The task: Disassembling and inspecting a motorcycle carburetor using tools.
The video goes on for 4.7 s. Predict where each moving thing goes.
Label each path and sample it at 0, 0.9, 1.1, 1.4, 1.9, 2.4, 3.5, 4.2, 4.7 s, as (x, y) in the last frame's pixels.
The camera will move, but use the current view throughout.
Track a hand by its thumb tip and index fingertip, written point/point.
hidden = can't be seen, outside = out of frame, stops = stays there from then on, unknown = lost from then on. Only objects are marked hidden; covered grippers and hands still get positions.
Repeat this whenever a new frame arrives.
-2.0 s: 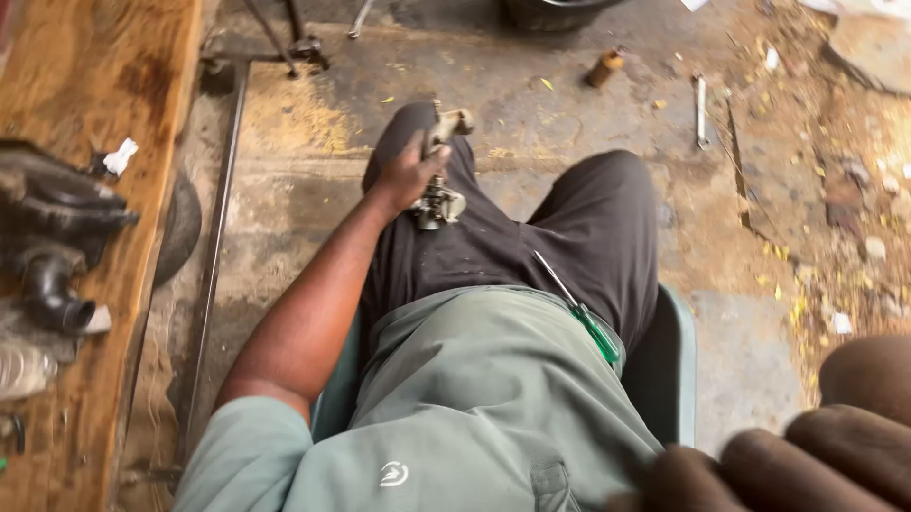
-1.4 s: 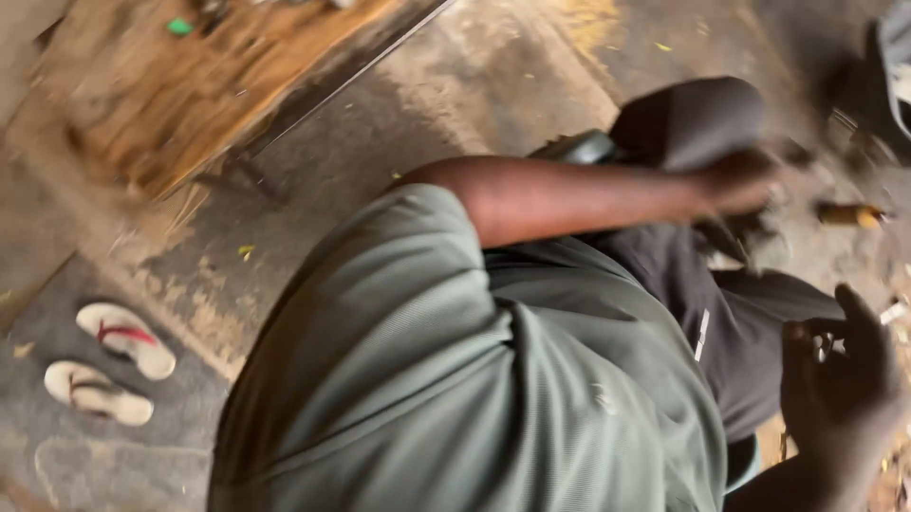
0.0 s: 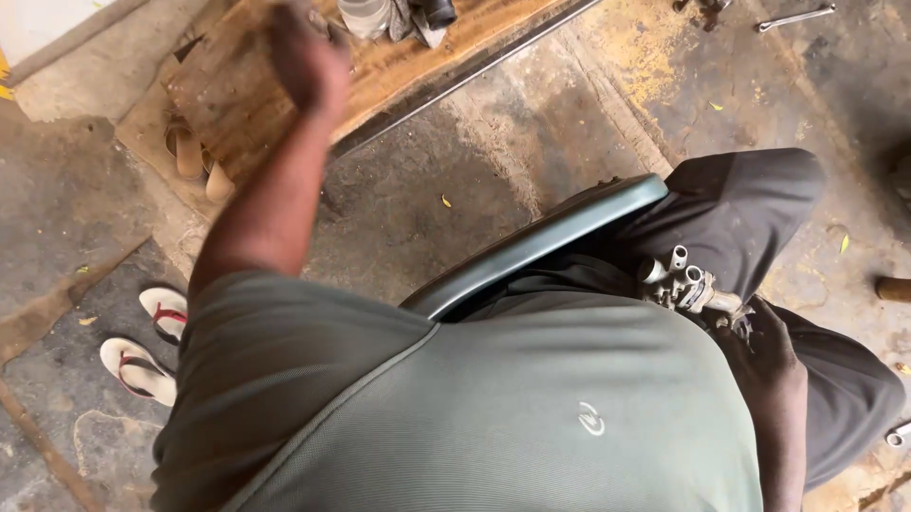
choke solenoid with green connector: hidden (316, 39) (309, 43) (334, 60) (328, 45) (501, 53) (743, 374) (769, 374) (772, 377)
small open-end wrench: (743, 327) (759, 339) (769, 342) (746, 341) (786, 354) (777, 360) (853, 421) (836, 438) (842, 452)
left hand: (343, 23)/(311, 11) (334, 56)/(320, 38) (329, 49)/(320, 45) (357, 60)/(342, 53) (344, 51)/(340, 41) (530, 77)/(523, 61) (714, 402)/(836, 346) (754, 384)/(786, 348) (766, 394)/(783, 367)
right hand: (721, 331)/(761, 297) (738, 341)/(767, 319) (743, 341)/(775, 324) (733, 335)/(765, 314) (763, 347)/(787, 333) (748, 350)/(776, 326) (818, 407)/(807, 396) (784, 392)/(795, 388) (777, 397)/(795, 397)

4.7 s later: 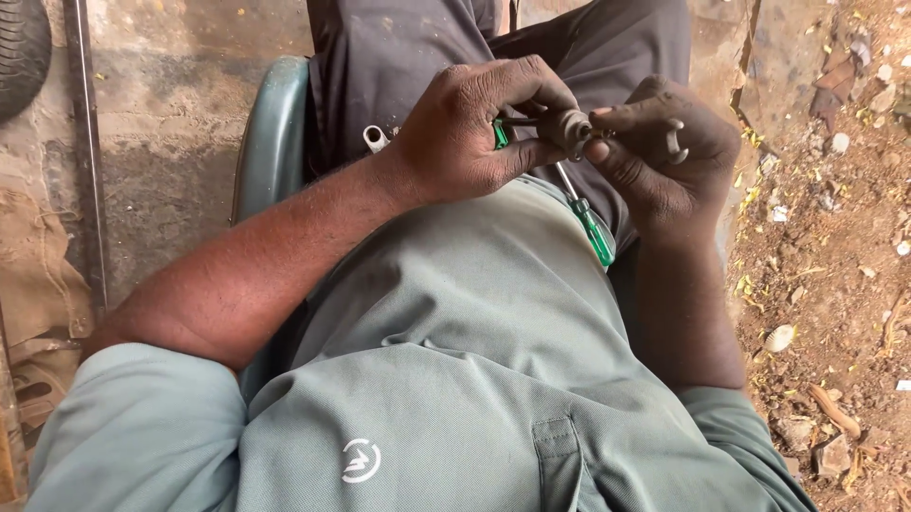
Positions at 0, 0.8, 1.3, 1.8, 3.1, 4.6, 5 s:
choke solenoid with green connector: (569, 132) (579, 155) (577, 140) stops
small open-end wrench: (673, 142) (691, 162) (693, 140) (699, 134) (704, 129) (705, 118) (692, 119)
left hand: (576, 157)/(566, 117) (567, 182)/(575, 134) (579, 177)/(579, 119) (577, 173)/(573, 120) (580, 173)/(571, 121) (578, 173)/(568, 128) (578, 173)/(565, 135)
right hand: (590, 146)/(604, 127) (603, 175)/(619, 141) (626, 152)/(626, 121) (634, 139)/(628, 122) (637, 133)/(631, 121) (640, 125)/(637, 116) (628, 127)/(628, 118)

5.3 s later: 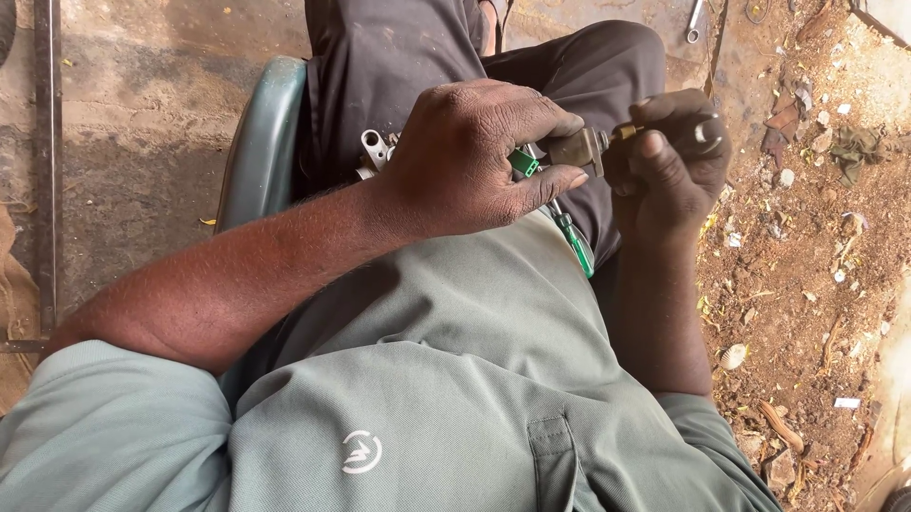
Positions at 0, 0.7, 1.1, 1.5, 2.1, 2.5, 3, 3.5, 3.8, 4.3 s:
small open-end wrench: (705, 135) (685, 138) (694, 127) (677, 136) (679, 132) (674, 131) (669, 135) (689, 127) (672, 136) (675, 135)
right hand: (645, 139)/(644, 123) (628, 143)/(627, 134) (642, 140)/(639, 111) (624, 145)/(622, 132) (632, 142)/(627, 127) (627, 154)/(627, 102) (629, 144)/(622, 132) (646, 142)/(644, 114) (629, 144)/(632, 128) (638, 149)/(634, 129)

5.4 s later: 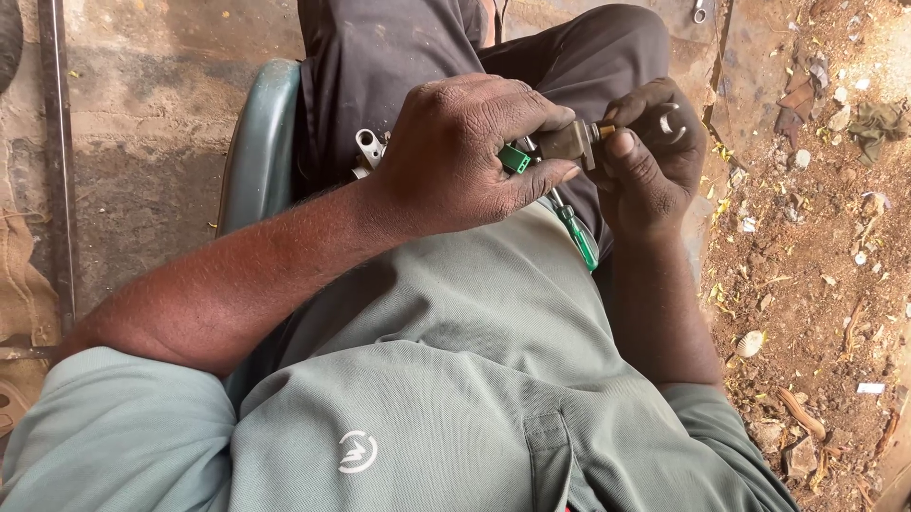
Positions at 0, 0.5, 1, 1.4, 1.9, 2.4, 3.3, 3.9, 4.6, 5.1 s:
metal carburetor with intake pipe: (370, 148) (370, 148) (370, 148) (370, 148) (370, 148) (418, 169) (420, 108) (413, 30) (446, 82) (474, 122)
choke solenoid with green connector: (567, 141) (571, 140) (554, 110) (538, 106) (568, 121) (610, 100) (613, 104) (611, 105) (590, 98) (541, 109)
small open-end wrench: (670, 124) (681, 123) (657, 137) (555, 171) (593, 155) (659, 128) (662, 129) (664, 129) (653, 109) (602, 117)
left hand: (573, 174)/(567, 129) (575, 177)/(572, 121) (560, 148)/(558, 84) (540, 129)/(541, 104) (546, 172)/(545, 120) (444, 164)/(393, 113) (413, 113)/(419, 101) outside (471, 44)/(474, 51) (503, 88)/(509, 105)
right hand: (623, 136)/(624, 125) (643, 132)/(639, 112) (580, 148)/(623, 111) (504, 162)/(556, 124) (551, 146)/(585, 115) (608, 122)/(623, 98) (609, 125)/(617, 106) (615, 116)/(622, 108) (597, 103)/(604, 93) (557, 119)/(552, 86)

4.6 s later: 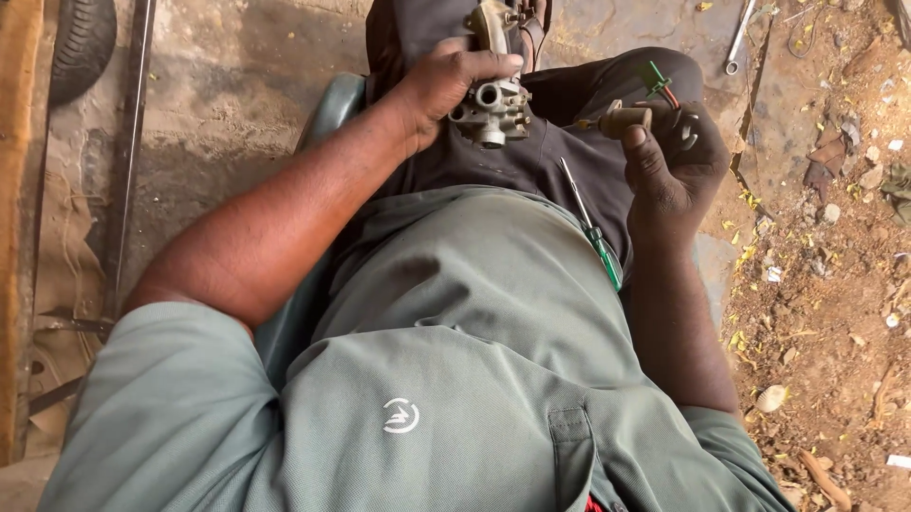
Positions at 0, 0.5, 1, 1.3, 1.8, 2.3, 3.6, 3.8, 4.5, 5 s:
metal carburetor with intake pipe: (492, 100) (514, 138) (495, 152) (492, 157) (487, 157) (488, 159) (485, 158) (488, 161) (477, 159) (492, 154)
choke solenoid with green connector: (626, 121) (580, 129) (551, 125) (535, 127) (527, 132) (528, 126) (530, 120) (533, 125) (532, 128) (561, 114)
small open-end wrench: (688, 134) (638, 139) (590, 144) (569, 144) (568, 142) (565, 124) (629, 111) (579, 135) (576, 146) (611, 119)
left hand: (515, 67)/(516, 74) (542, 108)/(545, 126) (533, 82)/(524, 127) (533, 82)/(533, 118) (537, 95)/(540, 123) (536, 96)/(532, 130) (532, 149)/(522, 133) (528, 152)/(522, 134) (506, 164)/(545, 100) (527, 163)/(535, 123)
right hand: (634, 126)/(640, 117) (595, 138)/(591, 108) (561, 144)/(564, 108) (545, 144)/(542, 110) (540, 149)/(532, 113) (534, 136)/(553, 108) (593, 129)/(585, 114) (543, 145)/(549, 106) (543, 142)/(548, 108) (572, 131)/(578, 92)

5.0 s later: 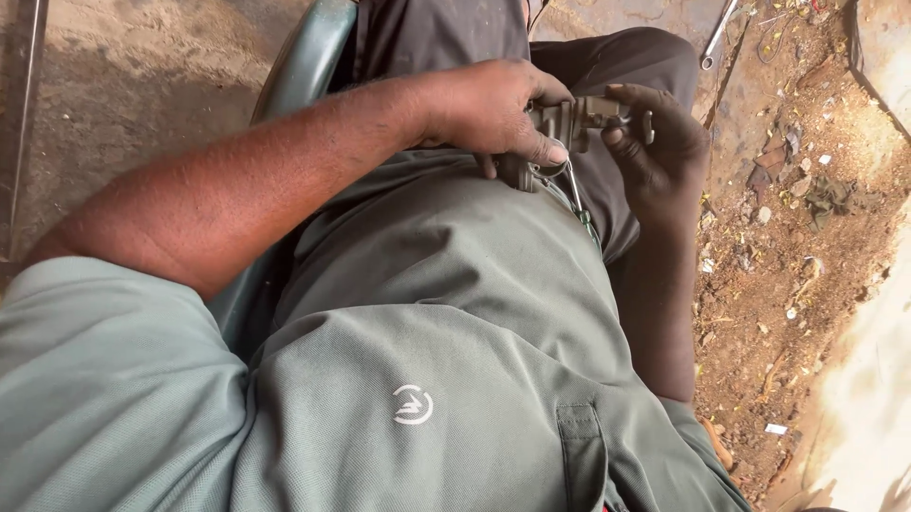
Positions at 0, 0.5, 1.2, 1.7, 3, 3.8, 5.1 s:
metal carburetor with intake pipe: (541, 142) (539, 141) (538, 139) (549, 144) (543, 151) (512, 120) (501, 51)
choke solenoid with green connector: (598, 112) (594, 112) (591, 109) (592, 121) (569, 121) (560, 93) (488, 12)
small open-end wrench: (648, 128) (645, 121) (631, 118) (620, 149) (589, 158) (665, 146) (545, 87)
left hand: (562, 157)/(568, 116) (559, 162)/(560, 118) (558, 164)/(556, 126) (556, 192)/(547, 93) (547, 190)/(547, 87) (487, 163)/(542, 117) (478, 75)/(512, 10)
right hand: (605, 132)/(620, 93) (601, 132)/(613, 94) (594, 121)/(601, 85) (599, 135)/(601, 95) (573, 146)/(580, 111) (653, 140)/(663, 116) (505, 100)/(556, 37)

